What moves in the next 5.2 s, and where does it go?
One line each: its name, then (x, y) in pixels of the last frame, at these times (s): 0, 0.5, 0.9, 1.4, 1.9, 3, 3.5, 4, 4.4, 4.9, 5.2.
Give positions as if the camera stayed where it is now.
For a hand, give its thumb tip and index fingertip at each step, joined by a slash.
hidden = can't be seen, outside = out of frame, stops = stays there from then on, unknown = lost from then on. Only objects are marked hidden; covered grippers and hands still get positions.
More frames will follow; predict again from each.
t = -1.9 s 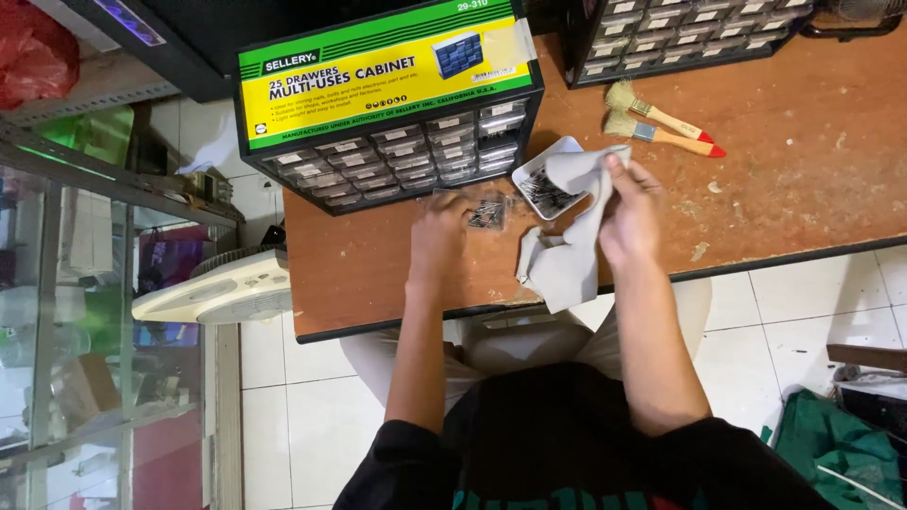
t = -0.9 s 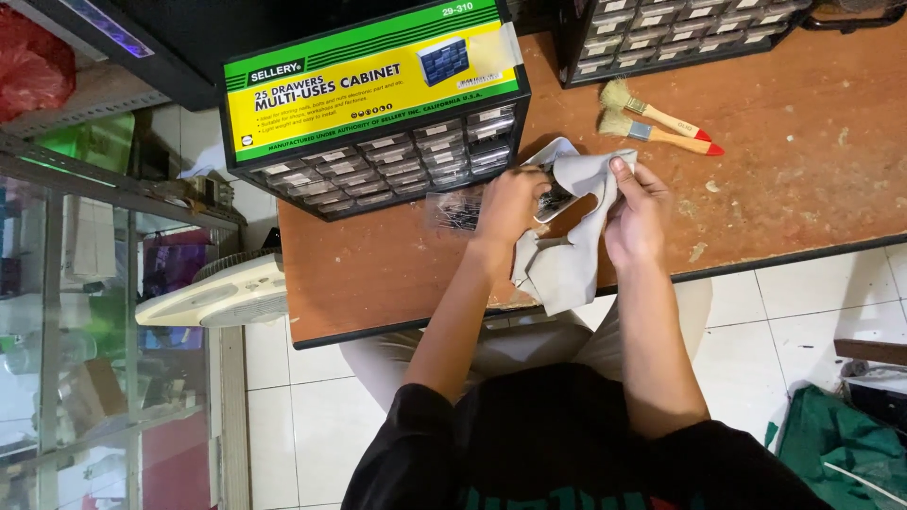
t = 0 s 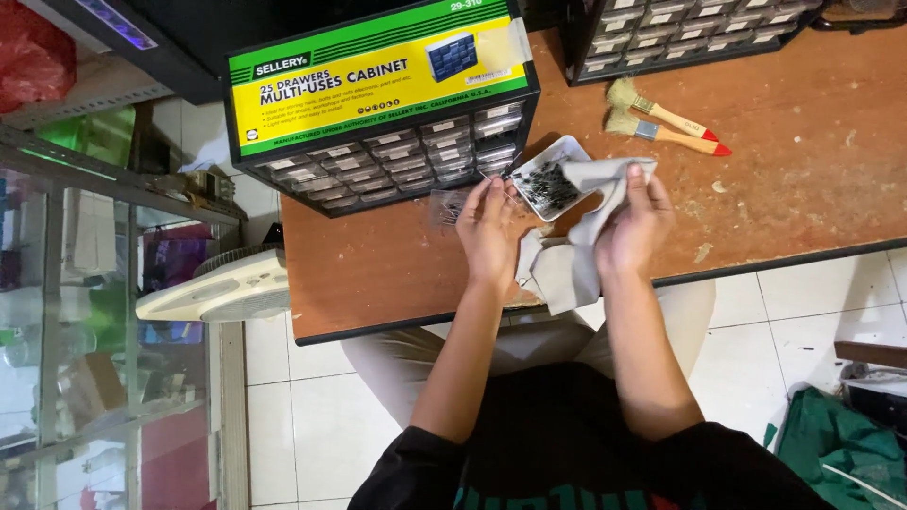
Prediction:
light grey cloth: (581, 238) (556, 242) (556, 251) (547, 246) (549, 247) (544, 248) (540, 251) (536, 252) (541, 249) stops
bunch of small black wire-legged components: (499, 184) (537, 201) (531, 204) (518, 199) (501, 214) (523, 206) (511, 200) (515, 201) (519, 202) (523, 202) (525, 210)
left hand: (500, 183)/(501, 175) (531, 206)/(531, 195) (535, 210)/(544, 203) (520, 198)/(532, 205) (494, 207)/(509, 199) (526, 211)/(526, 211) (514, 211)/(509, 208) (513, 195)/(512, 186) (506, 194)/(506, 186) (529, 209)/(526, 206) (530, 212)/(524, 208)
right hand: (628, 168)/(626, 169) (545, 185)/(550, 193) (529, 200)/(538, 208) (545, 197)/(546, 186) (544, 189)/(549, 188) (543, 187)/(545, 188) (522, 194)/(530, 193) (518, 199)/(523, 209) (526, 192)/(528, 192) (532, 191)/(536, 193) (541, 184)/(541, 186)

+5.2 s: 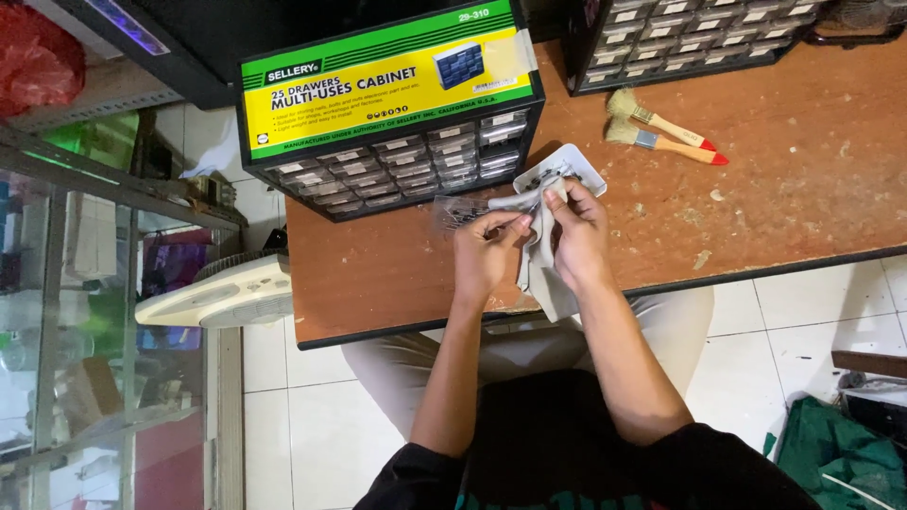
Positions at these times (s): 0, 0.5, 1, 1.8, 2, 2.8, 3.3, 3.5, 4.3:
bunch of small black wire-legged components: (527, 215) (521, 212) hidden hidden hidden (501, 224) (507, 212) (510, 207) hidden
left hand: (533, 218)/(527, 214) (523, 216)/(519, 209) (509, 206)/(503, 201) (466, 206)/(466, 199) (465, 218)/(446, 207) (513, 233)/(521, 194) (507, 214)/(513, 208) (513, 216)/(514, 212) (492, 208)/(494, 212)
right hand: (543, 190)/(543, 192) (525, 197)/(529, 196) (513, 215)/(519, 225) (520, 220)/(528, 232) (546, 196)/(555, 215) (493, 231)/(500, 227) (535, 199)/(541, 191) (537, 196)/(544, 187) (545, 194)/(540, 192)

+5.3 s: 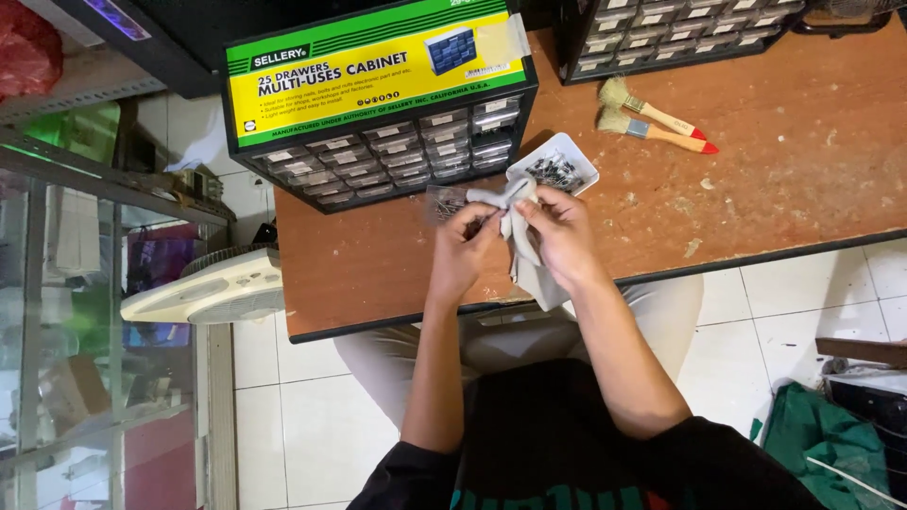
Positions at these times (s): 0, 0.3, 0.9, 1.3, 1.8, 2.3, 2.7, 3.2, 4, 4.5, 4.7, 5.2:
light grey cloth: (526, 244) (538, 238) (527, 253) (531, 253) (531, 245) (532, 244) (516, 246) (556, 242) (528, 252) (538, 240) (536, 236) (539, 231)
bunch of small black wire-legged components: (502, 211) (499, 211) (498, 202) hidden hidden hidden (498, 224) hidden hidden (510, 198) (498, 193) (505, 193)
left hand: (503, 216)/(505, 218) (498, 224)/(496, 226) (494, 200)/(491, 204) (465, 186)/(485, 184) (513, 196)/(517, 211) (512, 225)/(512, 223) (502, 227)/(497, 219) (464, 214)/(459, 204) (504, 222)/(510, 180) (516, 209)/(516, 203) (501, 204)/(499, 195) (503, 200)/(504, 194)
right hand: (507, 201)/(510, 198) (554, 176)/(550, 180) (510, 213)/(514, 220) (520, 212)/(524, 220) (512, 201)/(512, 204) (532, 192)/(530, 190) (499, 212)/(501, 208) (581, 174)/(580, 178) (488, 223)/(492, 219) (516, 184)/(522, 189) (531, 166)/(535, 175) (538, 161)/(537, 166)

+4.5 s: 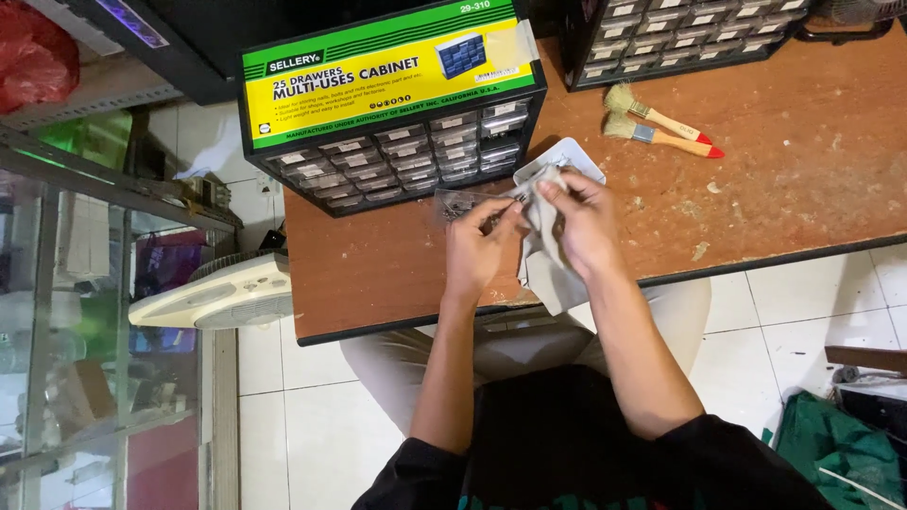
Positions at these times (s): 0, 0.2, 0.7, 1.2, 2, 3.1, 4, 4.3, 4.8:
left hand: (525, 211)/(524, 205) (509, 206)/(507, 197) (511, 203)/(513, 196) (514, 203)/(516, 193) (530, 206)/(530, 202) (523, 197)/(521, 190) (529, 220)/(518, 203) (528, 214)/(505, 202) (511, 221)/(494, 214)
right hand: (525, 186)/(531, 190) (540, 168)/(544, 177) (546, 164)/(545, 169) (523, 182)/(527, 193) (535, 194)/(536, 196) (525, 202)/(536, 215) (536, 194)/(537, 199) (542, 191)/(543, 194) (534, 190)/(541, 196)

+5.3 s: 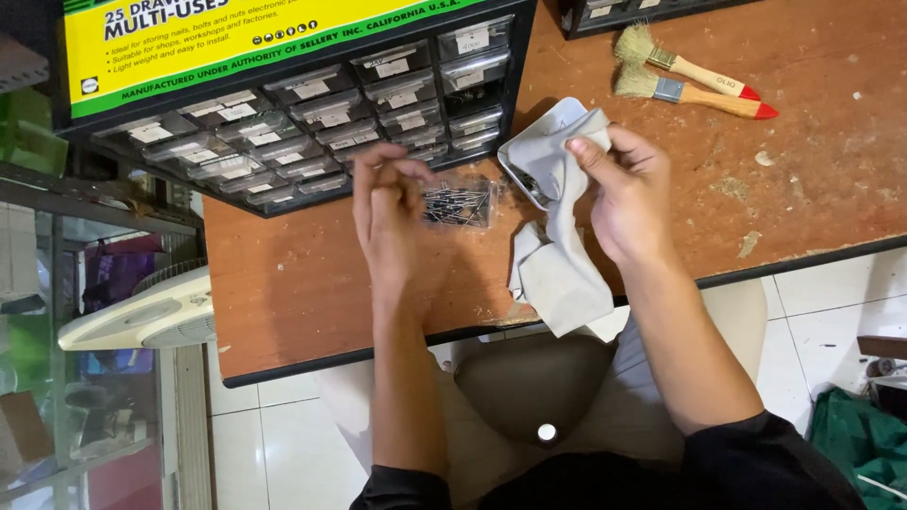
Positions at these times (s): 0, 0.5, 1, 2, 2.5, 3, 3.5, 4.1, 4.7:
light grey cloth: (563, 227) (540, 254) (563, 234) (548, 241) (558, 220) (547, 245) (546, 257) (545, 244) (546, 243)
bunch of small black wire-legged components: (500, 180) (493, 178) (501, 176) (516, 173) (521, 178) hidden hidden hidden (514, 190)
left hand: (396, 189)/(401, 152) (481, 175)/(485, 154) (505, 182)/(504, 173) (508, 184)/(513, 177) (512, 178)/(518, 171) (513, 186)/(512, 179) (502, 186)/(502, 180) (473, 171)/(485, 154) (519, 200)/(503, 165)
right hand: (561, 133)/(567, 137) (497, 189)/(508, 189) (545, 148)/(557, 145) (528, 161)/(547, 182) (577, 148)/(563, 134) (526, 184)/(532, 188) (514, 195)/(524, 201) (533, 173)/(540, 192) (533, 175)/(539, 190)

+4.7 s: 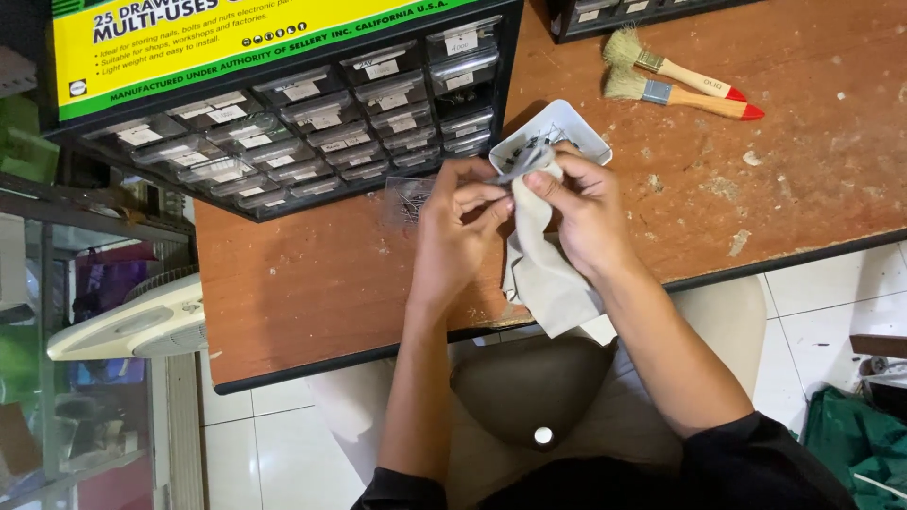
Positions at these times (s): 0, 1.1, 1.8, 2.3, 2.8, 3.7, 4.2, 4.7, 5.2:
light grey cloth: (540, 244) (595, 218) (579, 222) (582, 219) (589, 218) (569, 225) (571, 226) (583, 222) (567, 233)
small cluster of black wire-legged components: hidden (541, 166) (548, 170) (537, 162) (515, 151) (511, 147) (522, 156) hidden hidden
left hand: (512, 201)/(496, 166) (420, 191)/(432, 182) (537, 193)/(536, 170) (521, 180)/(534, 167) (502, 158)/(510, 148) (501, 165)/(514, 152) (509, 157)/(514, 131) (466, 146)/(480, 163) (513, 160)/(510, 160)
right hand: (526, 177)/(532, 191) (648, 103)/(650, 106) (606, 127)/(609, 131) (615, 117)/(616, 121) (648, 105)/(643, 104) (587, 130)/(588, 135) (590, 129)/(593, 133) (614, 116)/(616, 118) (569, 139)/(577, 149)

